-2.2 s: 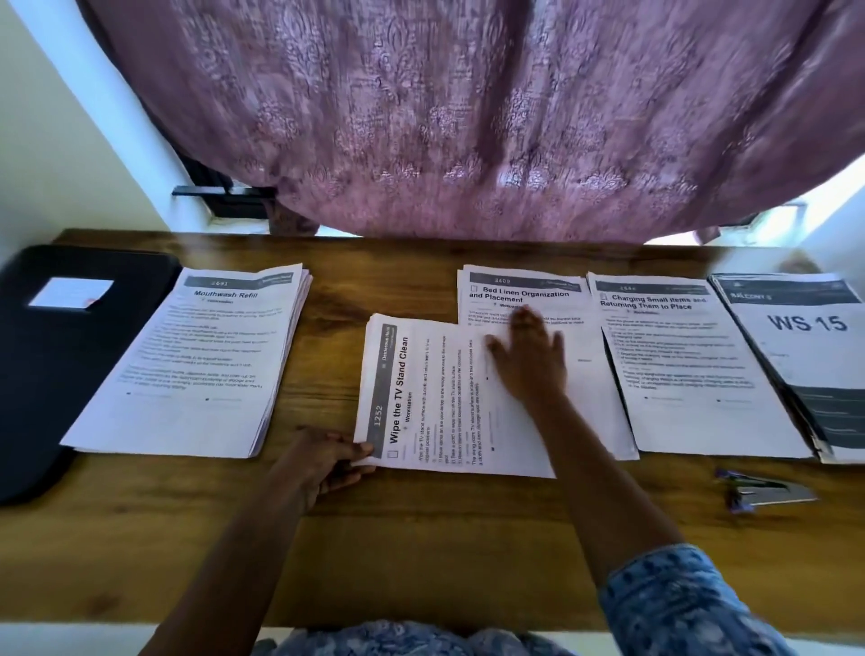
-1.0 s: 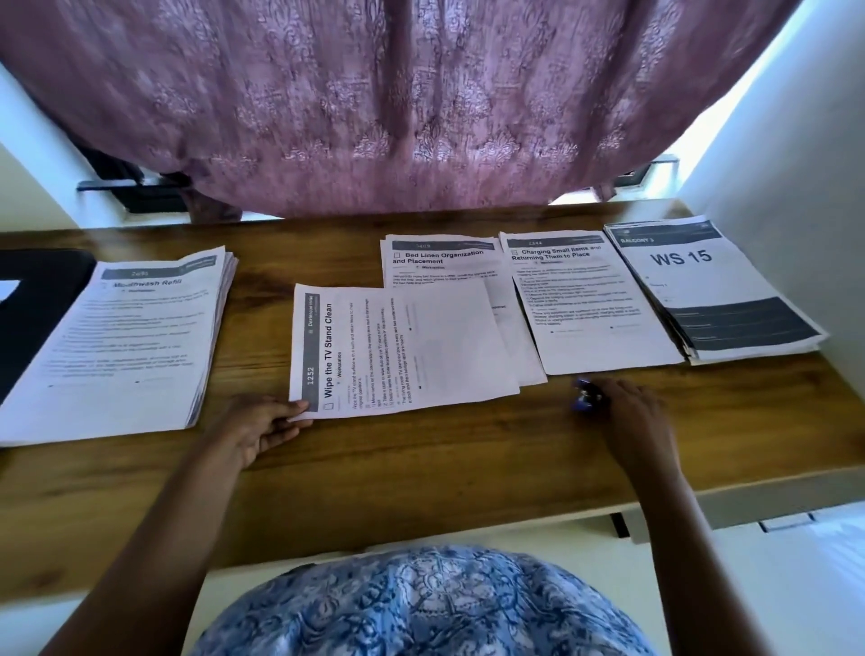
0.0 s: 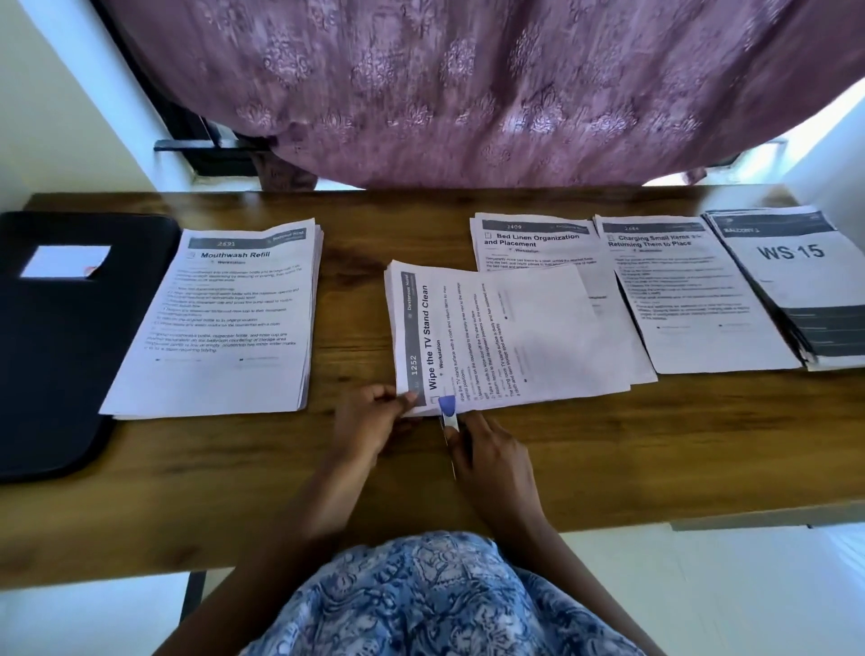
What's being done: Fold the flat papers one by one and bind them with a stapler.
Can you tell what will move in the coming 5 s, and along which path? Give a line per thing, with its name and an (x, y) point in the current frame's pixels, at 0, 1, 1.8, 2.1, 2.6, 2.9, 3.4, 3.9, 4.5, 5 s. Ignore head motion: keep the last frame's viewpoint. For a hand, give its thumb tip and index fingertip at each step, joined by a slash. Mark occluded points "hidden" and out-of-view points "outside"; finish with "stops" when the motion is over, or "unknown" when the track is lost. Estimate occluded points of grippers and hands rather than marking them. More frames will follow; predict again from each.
small silver and blue stapler: (451, 427) (446, 413) (452, 445) (442, 412) (464, 436) (484, 434) stops
"Wipe the TV Stand Clean" paper set: (503, 338) (505, 339) (507, 337) (501, 336) (489, 335) (439, 303) (298, 162) (279, 316) (261, 325) (261, 325)
"Bed Linen Organization" paper set: (554, 264) (554, 264) (554, 264) (554, 264) (554, 264) (554, 264) (554, 264) (554, 264) (530, 296) (542, 301)
left hand: (417, 393)/(412, 397) (418, 395)/(416, 399) (414, 392)/(413, 395) (412, 385)/(410, 385) (418, 372)/(398, 362) (401, 322)/(383, 304) (129, 49)/(119, 29) (208, 300)/(210, 284) (443, 281)/(429, 251) (488, 270)/(479, 246)
right hand: (450, 426)/(456, 428) (436, 411)/(462, 404) (415, 344)/(446, 309) (429, 409)/(453, 405) (476, 458)/(472, 436) (439, 335)/(459, 303) (374, 147)/(377, 134) (313, 287)/(334, 272) (513, 275)/(551, 241) (554, 287)/(570, 261)

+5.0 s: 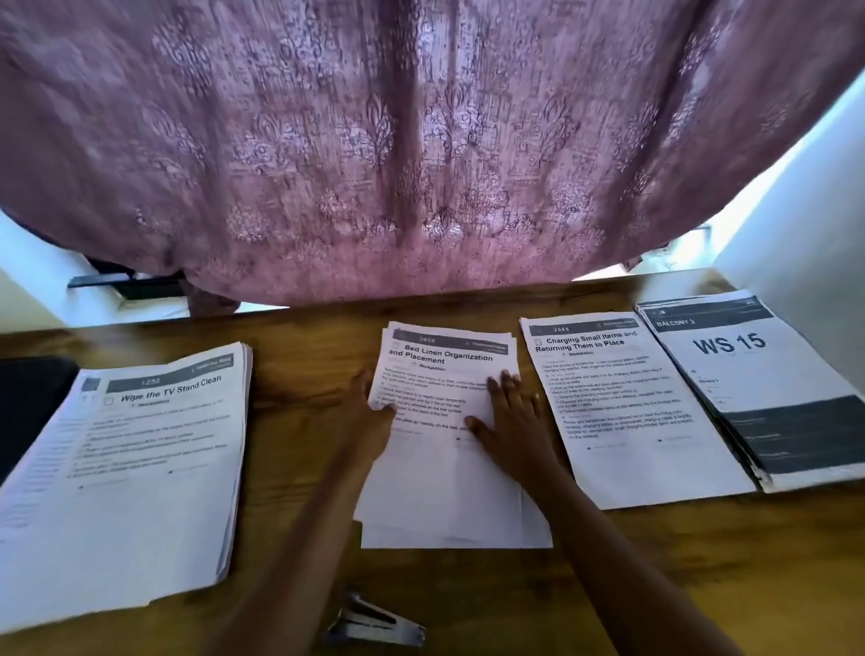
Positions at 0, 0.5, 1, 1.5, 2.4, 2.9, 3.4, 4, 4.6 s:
"Bed Linen Organization" paper set: (450, 433) (480, 444) (474, 414) (484, 401) (486, 260) (449, 425) (448, 404) (447, 399) (454, 399)
left hand: (396, 396)/(387, 369) (450, 396)/(436, 359) (448, 391)/(444, 372) (416, 363)/(398, 343) (394, 366)/(387, 362) (429, 390)/(411, 356) (429, 396)/(415, 370) (431, 396)/(412, 366) (409, 394)/(418, 366)
right hand: (466, 413)/(492, 373) (467, 429)/(477, 380) (466, 372)/(491, 330) (483, 391)/(490, 364) (481, 325)/(491, 308) (468, 422)/(482, 391) (446, 379)/(460, 335) (466, 360)/(468, 345) (458, 367)/(465, 346)

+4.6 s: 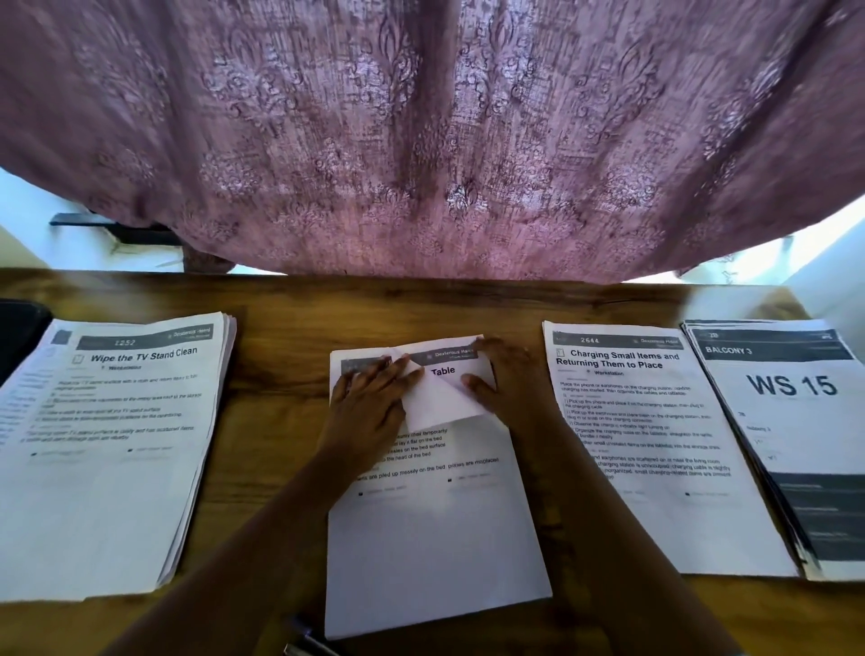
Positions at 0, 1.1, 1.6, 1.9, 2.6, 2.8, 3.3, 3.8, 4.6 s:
"Bed Linen Organization" paper set: (430, 480) (430, 480) (428, 482) (429, 471) (408, 396) (412, 352) (407, 346) (404, 357) (411, 428)
left hand: (401, 399)/(417, 364) (416, 397)/(418, 361) (398, 379)/(390, 332) (421, 388)/(393, 331) (321, 350)/(322, 341) (308, 344)/(297, 331) (335, 422)/(314, 393) (308, 398)/(293, 375) (298, 463)/(296, 458)
right hand: (463, 372)/(475, 347) (458, 377)/(471, 336) (435, 394)/(458, 349) (475, 393)/(477, 383) (548, 396)/(524, 353) (524, 369)/(526, 346) (482, 402)/(533, 362) (498, 371)/(526, 341) (310, 448)/(355, 393)

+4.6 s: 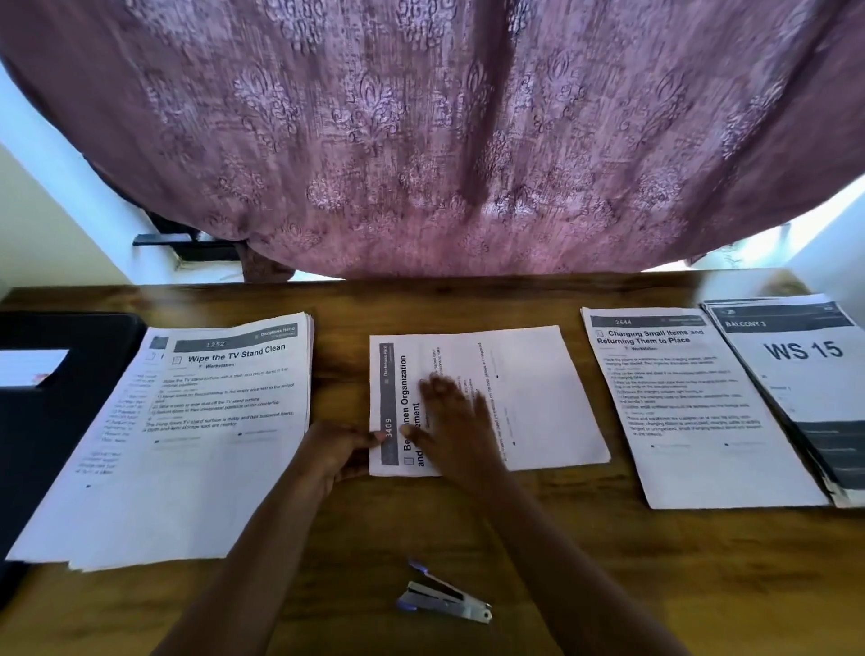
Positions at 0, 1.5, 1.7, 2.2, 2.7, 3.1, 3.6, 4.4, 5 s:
small silver and blue stapler: (443, 598) (443, 598) (421, 596) (418, 547) (417, 492) (421, 532) (417, 535) (440, 537) (456, 536)
"Bed Linen Organization" paper set: (484, 402) (483, 405) (478, 404) (476, 405) (474, 404) (476, 402) (474, 402) (468, 403) (287, 378)
left hand: (388, 437)/(385, 433) (384, 472)/(379, 466) (383, 474)/(378, 467) (382, 479)/(377, 471) (385, 473)/(379, 468) (382, 470)/(379, 471) (381, 470)/(378, 470) (377, 436)/(370, 430) (91, 235)/(98, 224)
right hand: (403, 421)/(427, 377) (424, 454)/(435, 403) (423, 585)/(432, 520) (406, 564)/(421, 545) (407, 497)/(428, 476) (374, 423)/(407, 375) (375, 423)/(416, 379) (430, 517)/(450, 478) (343, 302)/(341, 294)

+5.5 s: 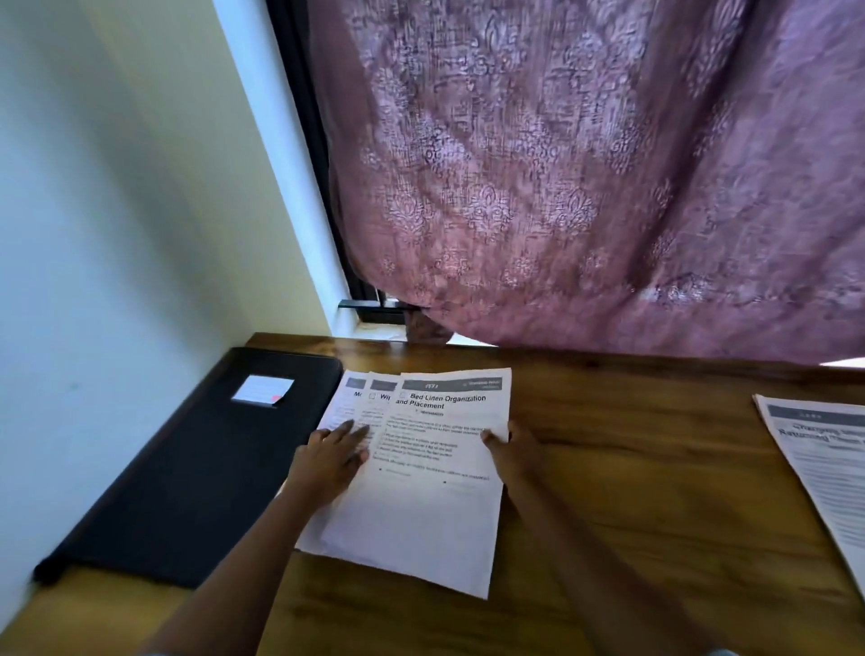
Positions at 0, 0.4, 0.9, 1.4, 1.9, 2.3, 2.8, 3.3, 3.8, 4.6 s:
"Bed Linen Organization" paper set: (426, 473) (417, 468) (402, 463) stops
"Charging Small Items" paper set: (831, 473) (831, 473) (831, 473) outside (818, 518) (764, 538) (757, 539) (797, 551) (787, 580) (817, 571)
left hand: (365, 449)/(366, 422) (356, 449)/(361, 420) (625, 455)/(612, 422) (854, 483)/(796, 432) (743, 482)/(702, 435) (692, 471)/(662, 436) (688, 473)/(655, 453) (730, 468)/(689, 396) (709, 501)/(744, 482) (725, 427)/(701, 395)
right hand: (483, 430)/(489, 429) (463, 428)/(480, 412) (717, 441)/(724, 421) outside (841, 495)/(825, 461) (772, 493)/(756, 462) (769, 455)/(775, 405) (799, 466)/(808, 411) (764, 475)/(748, 416) (816, 498)/(805, 496)

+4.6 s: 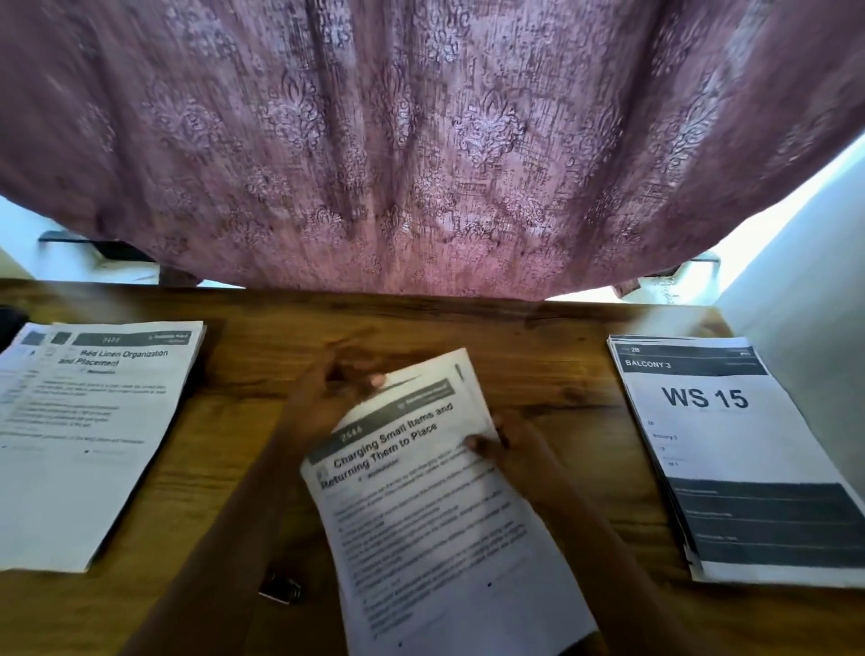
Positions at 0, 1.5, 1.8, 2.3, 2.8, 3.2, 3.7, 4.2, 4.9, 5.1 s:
small silver and blue stapler: (274, 586) (274, 586) (274, 586) (274, 586) (274, 586) (274, 586) (274, 586) (274, 586) (238, 536) (250, 520)
"Charging Small Items" paper set: (439, 507) (373, 374) (380, 291) (362, 323) (371, 406) (366, 409) (370, 409) (361, 412) (308, 422) (301, 425)
left hand: (382, 375)/(371, 342) (292, 367)/(290, 340) (283, 335)/(274, 315) (312, 389)/(298, 382) (279, 443)/(277, 433) (281, 441)/(278, 434) (279, 441)/(278, 432) (280, 440)/(279, 432) (248, 459)/(241, 459) (246, 458)/(237, 460)
right hand: (464, 437)/(462, 435) (528, 365)/(512, 338) (493, 320)/(506, 301) (451, 383)/(467, 362) (452, 415)/(459, 390) (314, 413)/(353, 373) (299, 372)/(338, 340) (387, 380)/(399, 365) (237, 547)/(263, 533) (248, 522)/(273, 519)

